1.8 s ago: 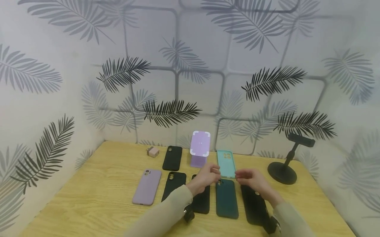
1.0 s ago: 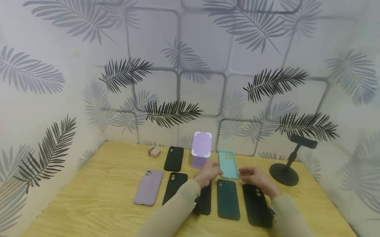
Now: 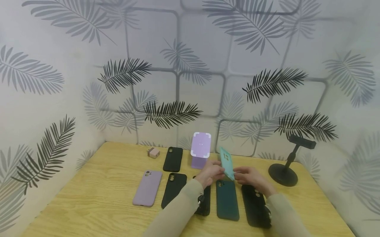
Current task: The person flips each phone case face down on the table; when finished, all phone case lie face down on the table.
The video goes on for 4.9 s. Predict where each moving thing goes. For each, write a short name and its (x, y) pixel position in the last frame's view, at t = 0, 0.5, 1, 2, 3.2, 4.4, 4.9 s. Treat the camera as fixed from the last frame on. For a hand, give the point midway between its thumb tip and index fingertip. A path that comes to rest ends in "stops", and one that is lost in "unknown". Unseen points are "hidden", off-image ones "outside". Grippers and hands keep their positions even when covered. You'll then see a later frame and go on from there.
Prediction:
left hand: (221, 163) (227, 164) (228, 165) (222, 166) (221, 166) (232, 182) (237, 189)
right hand: (231, 168) (228, 164) (227, 162) (234, 161) (237, 169) (249, 178) (258, 190)

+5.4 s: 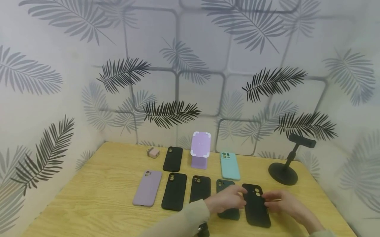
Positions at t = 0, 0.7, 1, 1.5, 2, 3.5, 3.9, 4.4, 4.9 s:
black phone case: (256, 205) (254, 202) (252, 201) (250, 200) (251, 199) (256, 203) stops
left hand: (243, 192) (243, 187) (243, 187) (241, 184) (244, 187) (244, 192) (244, 192) (244, 192) (241, 187)
right hand: (259, 194) (253, 193) (251, 192) (250, 190) (248, 187) (259, 193) stops

